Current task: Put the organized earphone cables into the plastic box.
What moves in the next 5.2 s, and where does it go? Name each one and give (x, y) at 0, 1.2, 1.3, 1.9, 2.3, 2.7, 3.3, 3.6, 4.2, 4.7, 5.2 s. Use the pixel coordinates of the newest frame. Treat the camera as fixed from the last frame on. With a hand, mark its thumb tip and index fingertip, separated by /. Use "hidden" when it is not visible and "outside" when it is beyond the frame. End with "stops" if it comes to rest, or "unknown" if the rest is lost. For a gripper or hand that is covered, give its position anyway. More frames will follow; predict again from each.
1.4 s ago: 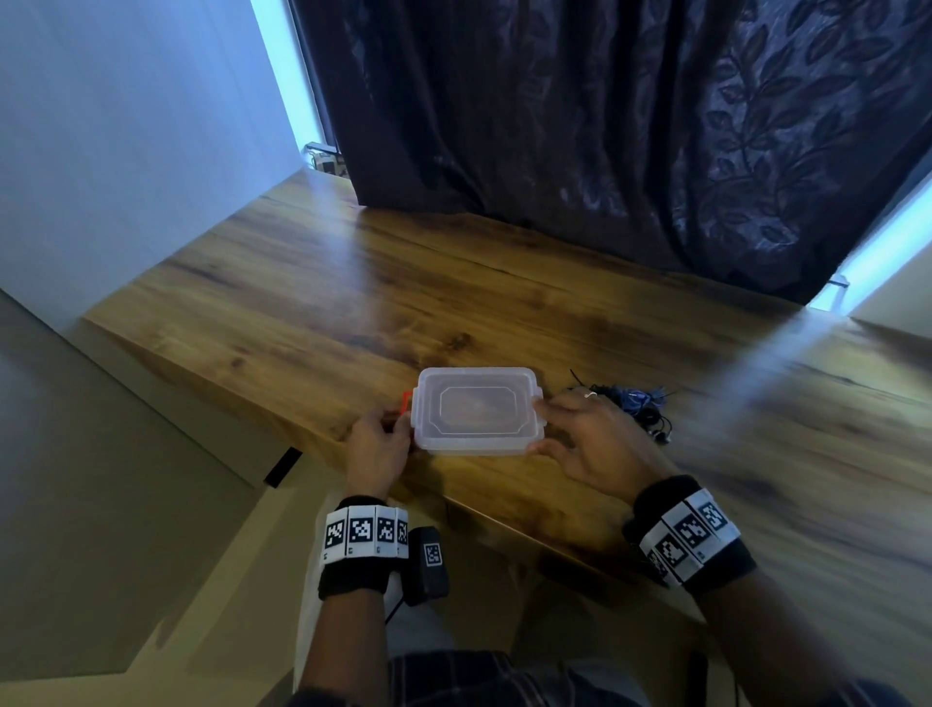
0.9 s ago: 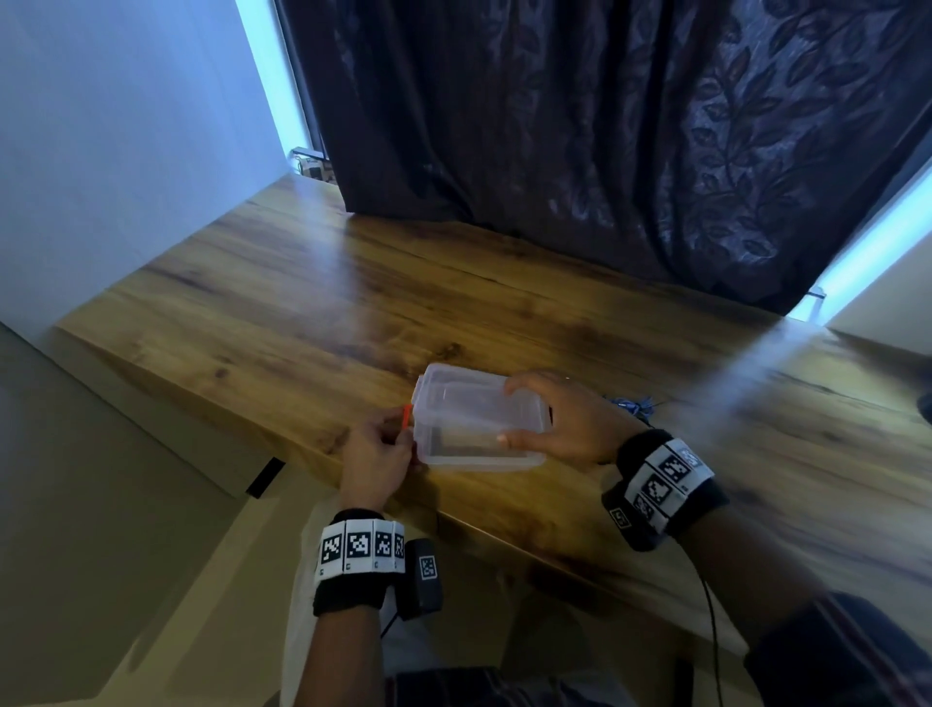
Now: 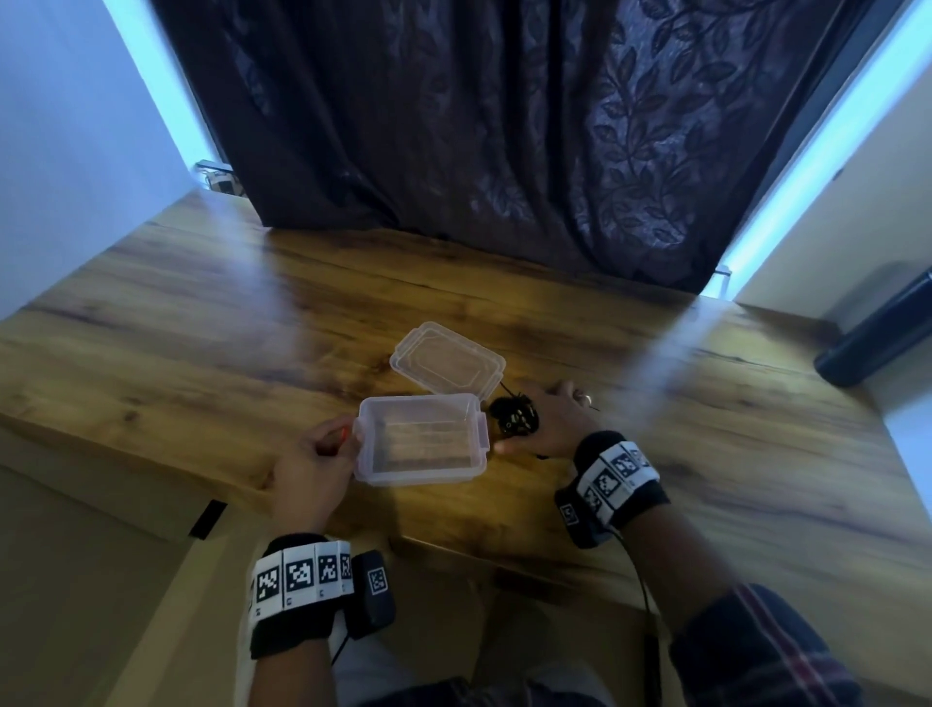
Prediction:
clear plastic box: (421, 439) (421, 439) (421, 439) (421, 439) (421, 439) (421, 439) (421, 439) (421, 439) (434, 445) (437, 443) (447, 428)
clear plastic lid: (447, 360) (447, 360) (447, 360) (447, 360) (447, 360) (450, 370) (434, 431) (434, 432) (435, 436) (437, 435) (449, 418)
bunch of black and blue earphone cables: (518, 415) (402, 438) (404, 443) (430, 440) (430, 440) (430, 440) (430, 440) (430, 440) (434, 441) (437, 441) (445, 425)
left hand: (360, 424)/(359, 415) (366, 436)/(365, 418) (369, 435)/(365, 418) (369, 432)/(370, 433) (370, 432)/(369, 426) (371, 432)/(370, 429) (374, 434)/(372, 427) (386, 439)/(376, 427) (387, 447)/(356, 418) (384, 445)/(376, 439) (397, 412)/(393, 405)
right hand: (496, 452)/(514, 388) (407, 464)/(397, 416) (413, 468)/(402, 400) (486, 353)/(480, 372) (503, 372)/(506, 373) (507, 373)/(491, 353) (496, 474)/(478, 454) (496, 481)/(483, 457) (493, 446)/(493, 427) (494, 443)/(495, 433) (484, 450)/(499, 429)

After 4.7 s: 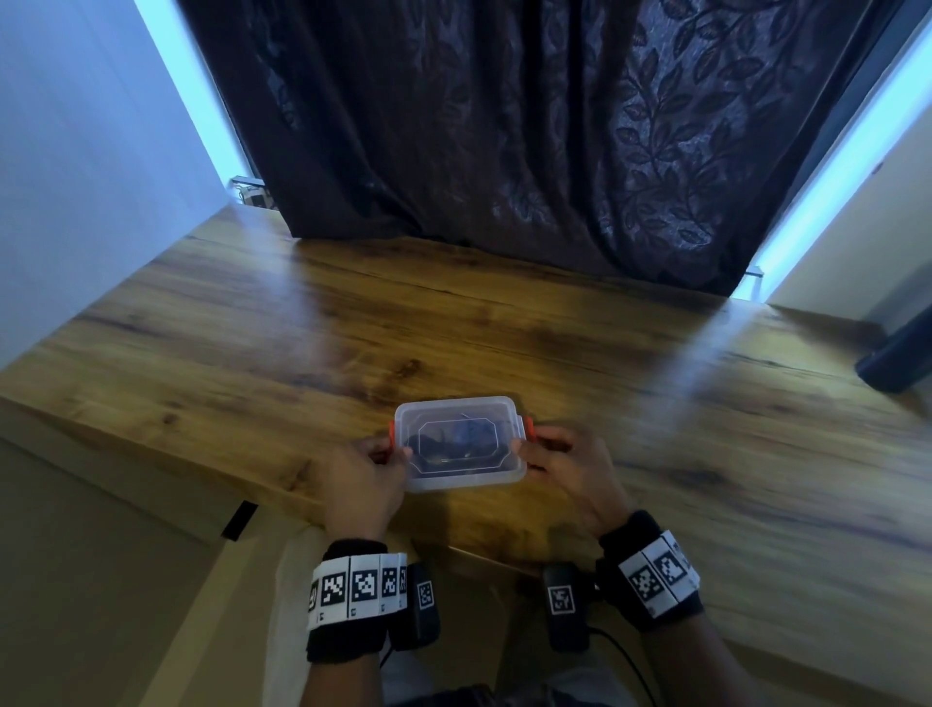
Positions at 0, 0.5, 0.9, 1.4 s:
clear plastic box: (460, 446) (471, 429) (524, 402) (660, 346)
clear plastic lid: (460, 439) (471, 422) (524, 397) (663, 336)
bunch of black and blue earphone cables: (460, 443) (468, 427) (524, 401) (669, 326)
left hand: (407, 448)/(400, 442) (421, 415)/(417, 408) (494, 362)/(468, 356) (500, 278)/(495, 269)
right hand: (517, 446)/(518, 437) (507, 454)/(521, 433) (513, 463)/(526, 430) (621, 385)/(640, 362)

